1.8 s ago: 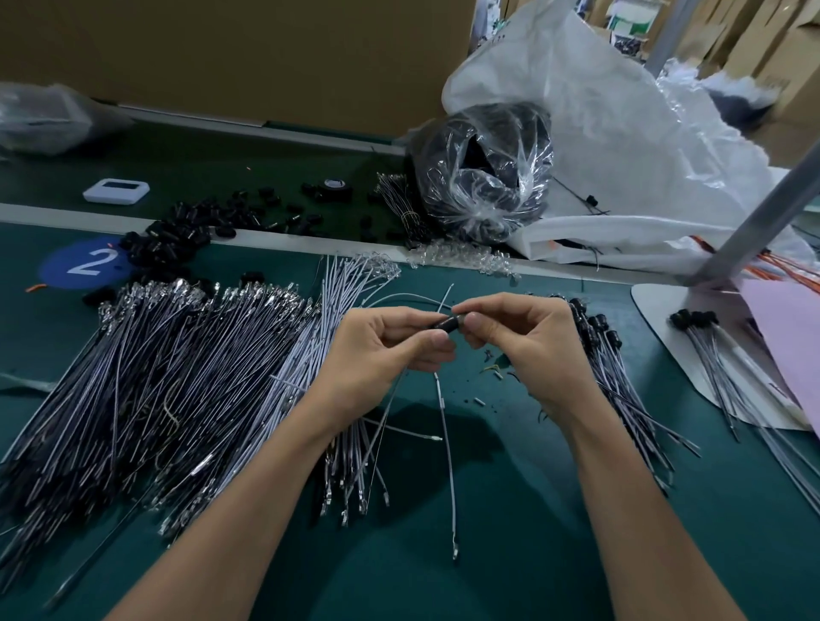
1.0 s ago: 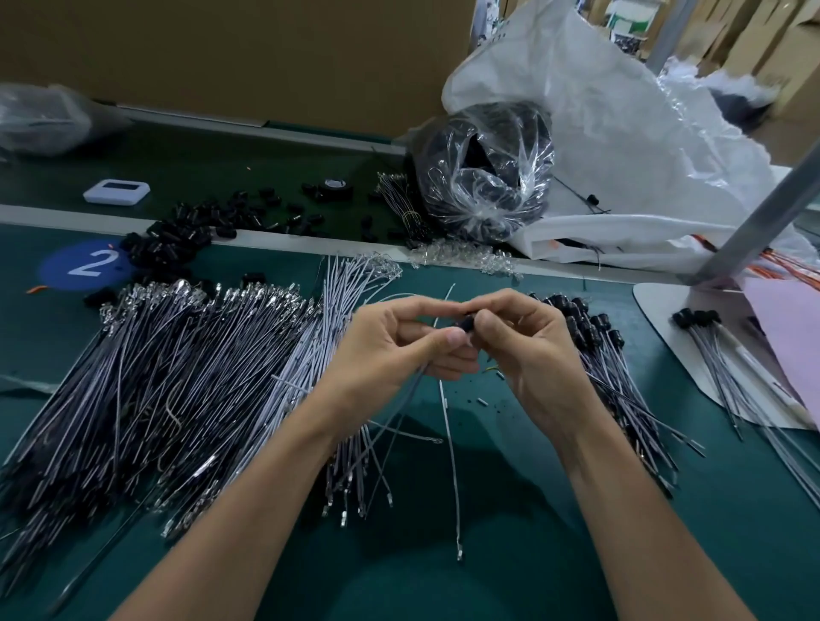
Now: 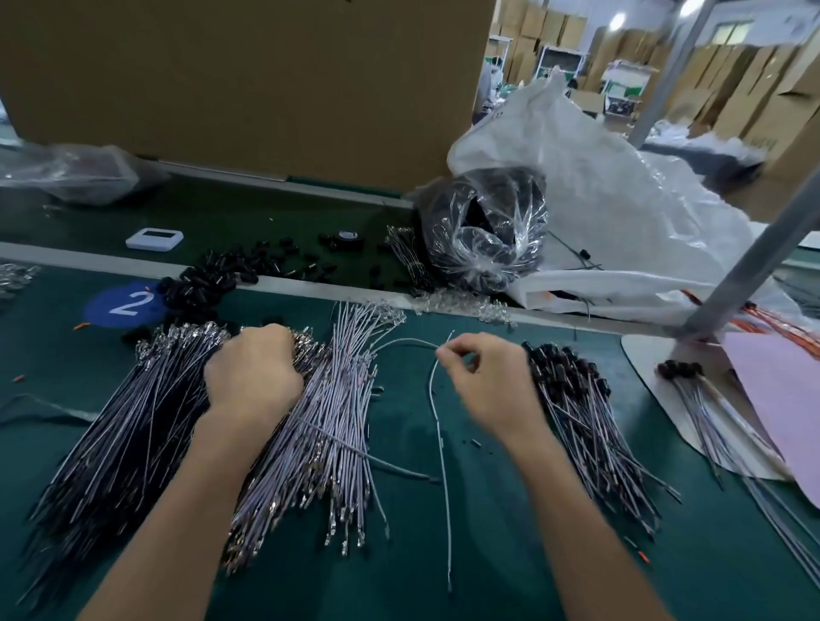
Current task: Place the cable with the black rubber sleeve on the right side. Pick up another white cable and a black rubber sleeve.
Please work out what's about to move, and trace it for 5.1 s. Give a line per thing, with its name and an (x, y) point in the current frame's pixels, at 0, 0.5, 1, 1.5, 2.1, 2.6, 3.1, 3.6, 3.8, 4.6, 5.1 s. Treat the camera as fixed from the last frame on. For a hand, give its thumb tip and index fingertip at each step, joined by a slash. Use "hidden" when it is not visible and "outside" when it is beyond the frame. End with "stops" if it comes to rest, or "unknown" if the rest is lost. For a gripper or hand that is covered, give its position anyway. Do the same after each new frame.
white cable: hidden hidden (363, 411) (407, 350) (438, 350) (507, 343) (475, 343) (450, 346) (445, 350) (439, 338) (417, 348)
black cable: hidden hidden hidden hidden hidden hidden hidden hidden hidden (382, 386) (388, 320)
left hand: (287, 369)/(286, 358) (304, 338)/(297, 312) (314, 366)/(307, 332) (312, 373)/(297, 360) (399, 382)/(376, 368) (303, 381)/(312, 364) (255, 393)/(263, 390) (275, 397)/(266, 382) (262, 405)/(264, 400) (387, 346)/(379, 323) (388, 342)/(403, 334)
right hand: (440, 347)/(440, 352) (342, 409)/(371, 411) (358, 407)/(359, 417) (403, 350)/(407, 331) (439, 350)/(435, 339) (509, 345)/(502, 332) (479, 348)/(471, 339) (451, 350)/(443, 348) (447, 352)/(439, 351) (428, 347)/(431, 338) (412, 359)/(416, 355)

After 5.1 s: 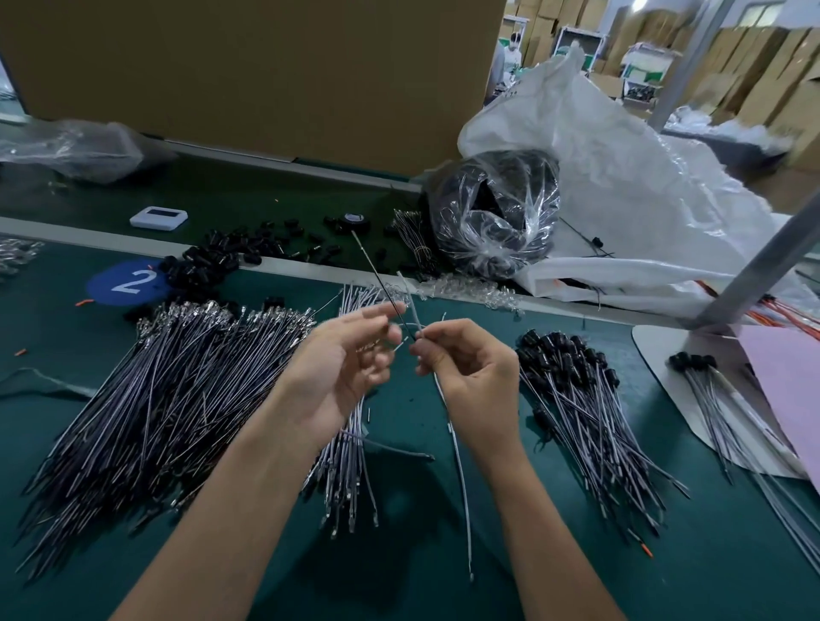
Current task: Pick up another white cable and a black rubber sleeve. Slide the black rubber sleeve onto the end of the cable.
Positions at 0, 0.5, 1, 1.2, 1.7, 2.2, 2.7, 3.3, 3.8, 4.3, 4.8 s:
white cable: (420, 332) (413, 341) (427, 333) (455, 332) (455, 340) (452, 341) (456, 334) (462, 328) (460, 328) (461, 329) (439, 332)
black cable: (391, 302) (402, 328) (425, 330) (454, 334) (454, 341) (451, 342) (450, 338) (454, 336) (453, 336) (454, 335) (433, 340)
black rubber sleeve: hidden hidden hidden hidden hidden hidden (382, 290) (383, 305) (388, 307) (423, 323) (389, 300)
left hand: (390, 326)/(406, 318) (405, 324)/(407, 313) (424, 331)/(426, 318) (387, 263)/(393, 255) (373, 268)/(386, 265) (386, 258)/(393, 254) (376, 296)/(380, 285) (376, 310)/(382, 296) (385, 312)/(390, 297) (421, 331)/(425, 316) (378, 297)/(390, 284)
right hand: (415, 343)/(418, 340) (411, 348)/(410, 344) (427, 345)/(423, 343) (457, 333)/(455, 336) (457, 343)/(453, 345) (454, 344)/(449, 347) (452, 338)/(451, 334) (460, 333)/(461, 327) (458, 332)/(458, 327) (456, 332)/(458, 328) (440, 336)/(437, 339)

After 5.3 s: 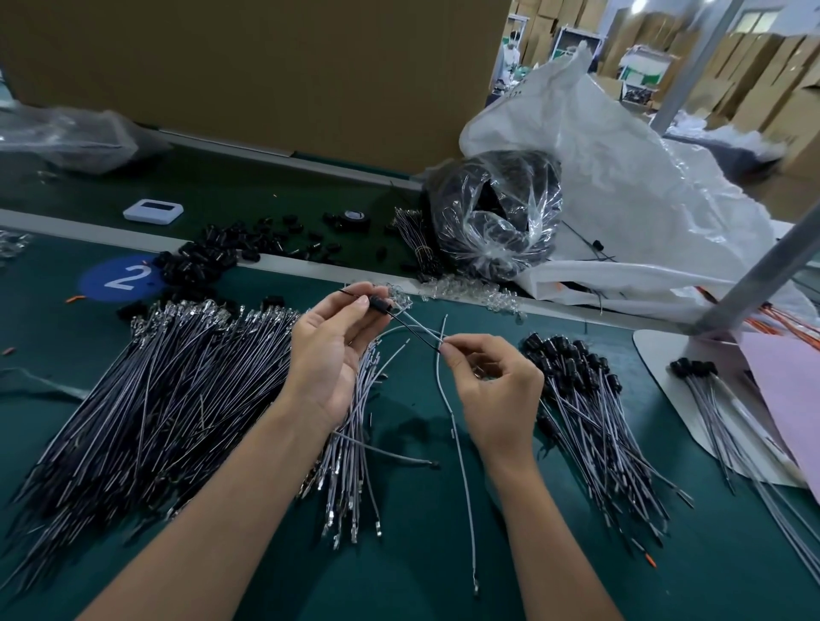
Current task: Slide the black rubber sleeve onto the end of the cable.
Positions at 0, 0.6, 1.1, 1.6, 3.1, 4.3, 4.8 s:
white cable: (443, 341) (445, 342) (447, 338) (438, 339) (424, 328) (428, 383) (426, 385)
black cable: (433, 347) (431, 354) (434, 354) (434, 345) (427, 326) (432, 386) (430, 388)
black rubber sleeve: (379, 305) (382, 309) (390, 313) (415, 326) (498, 322) (420, 333) (419, 334)
left hand: (366, 303)/(375, 288) (369, 303)/(378, 287) (376, 306)/(384, 294) (401, 318)/(401, 313) (366, 321)/(375, 308) (411, 317)/(409, 301) (411, 323)/(409, 307)
right hand: (445, 346)/(442, 343) (445, 346)/(445, 343) (451, 340)/(451, 342) (438, 345)/(440, 346) (486, 323)/(486, 319) (415, 351)/(411, 356) (414, 353)/(408, 358)

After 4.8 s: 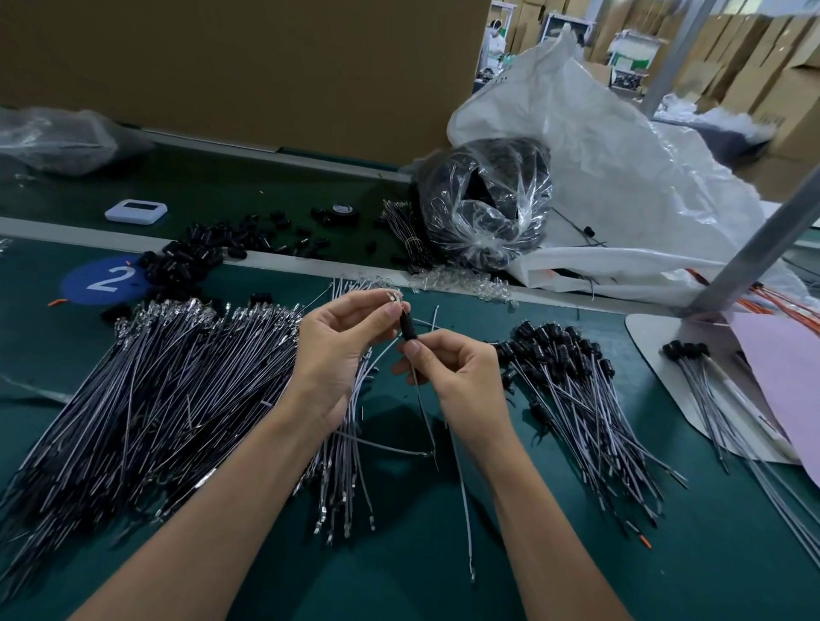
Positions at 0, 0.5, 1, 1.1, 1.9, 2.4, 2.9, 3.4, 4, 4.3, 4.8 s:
white cable: (416, 376) (422, 382) (422, 381) (422, 381) (421, 380) (422, 380) (424, 378) (434, 375) (428, 372) (420, 358) (384, 393)
black cable: (420, 379) (421, 384) (421, 383) (421, 383) (420, 383) (419, 383) (421, 381) (437, 379) (431, 375) (424, 361) (402, 384)
black rubber sleeve: (407, 325) (411, 328) (406, 327) (405, 327) (402, 327) (403, 327) (403, 327) (413, 314) (412, 302) (411, 302) (382, 287)
left hand: (398, 314)/(396, 298) (408, 321)/(403, 297) (395, 308)/(396, 300) (396, 308)/(399, 298) (393, 305)/(393, 304) (397, 306)/(402, 298) (396, 310)/(404, 298) (428, 334)/(433, 313) (426, 322)/(433, 293) (425, 323)/(433, 293) (398, 299)/(405, 299)
right hand: (404, 344)/(398, 350) (399, 346)/(402, 350) (399, 348)/(400, 350) (399, 349)/(400, 351) (399, 343)/(399, 348) (401, 343)/(402, 348) (399, 346)/(400, 341) (415, 338)/(409, 333) (403, 344)/(406, 339) (403, 348)/(407, 355) (391, 334)/(390, 374)

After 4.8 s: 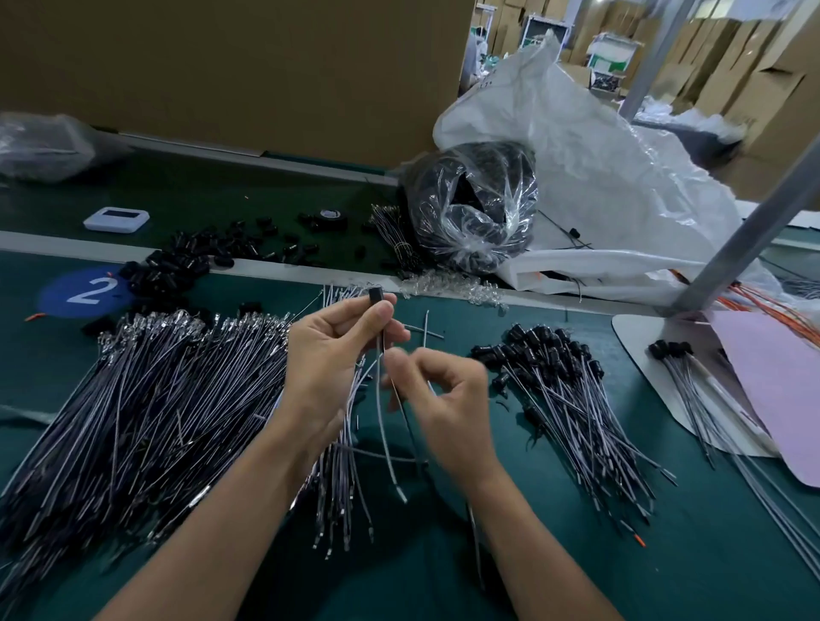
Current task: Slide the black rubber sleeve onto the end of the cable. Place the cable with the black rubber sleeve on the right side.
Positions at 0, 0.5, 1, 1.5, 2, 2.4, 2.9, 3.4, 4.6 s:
white cable: (379, 403) (355, 412) (357, 412) (355, 416) (357, 415) (356, 417) (359, 425) (377, 417) hidden
black cable: (397, 394) (357, 406) hidden hidden hidden hidden hidden (369, 423) hidden
black rubber sleeve: (375, 297) (398, 322) (413, 337) (420, 346) (422, 350) (423, 353) (429, 365) (444, 345) hidden
left hand: (392, 309)/(398, 308) (403, 325)/(412, 332) (415, 348)/(416, 337) (423, 358)/(429, 341) (425, 361)/(433, 342) (427, 361)/(434, 344) (434, 370)/(440, 355) (430, 345)/(438, 338) (320, 290)/(351, 305)
right hand: (386, 345)/(385, 384) (501, 310)/(508, 312) (461, 319)/(452, 313) (435, 336)/(428, 337) (437, 339)/(434, 339) (435, 342)/(435, 346) (434, 359)/(438, 365) (454, 327)/(443, 335) (363, 371)/(372, 394)

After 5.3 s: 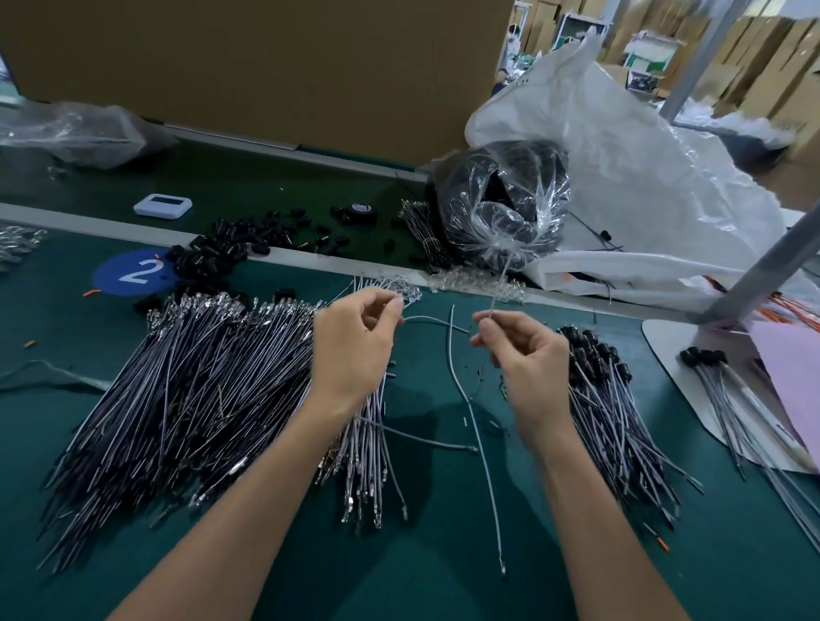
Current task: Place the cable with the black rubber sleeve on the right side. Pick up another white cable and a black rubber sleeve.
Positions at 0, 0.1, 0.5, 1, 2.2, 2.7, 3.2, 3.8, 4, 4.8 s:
white cable: (489, 318) (483, 317) (476, 324) (480, 324) (457, 337) (468, 327) (471, 323) (492, 316) (491, 319) (507, 314)
black cable: hidden hidden hidden hidden (456, 339) (464, 328) (463, 328) (487, 322) (486, 322) (497, 319)
black rubber sleeve: hidden hidden hidden hidden hidden hidden (339, 238) (400, 290) (404, 293) (405, 298)
left hand: (397, 303)/(406, 303) (370, 315)/(384, 301) (305, 378)/(296, 365) (299, 374)/(300, 355) (440, 381)/(472, 382) (305, 264)/(322, 254) (345, 245)/(350, 238) (404, 303)/(415, 273) (407, 305)/(412, 269) (410, 310)/(415, 284)
right hand: (482, 321)/(478, 314) (476, 322)/(471, 321) (474, 327)/(470, 327) (476, 327)/(471, 328) (458, 342)/(441, 342) (462, 337)/(461, 330) (464, 331)/(461, 330) (488, 322)/(489, 315) (488, 323)/(487, 315) (501, 318)/(500, 314)

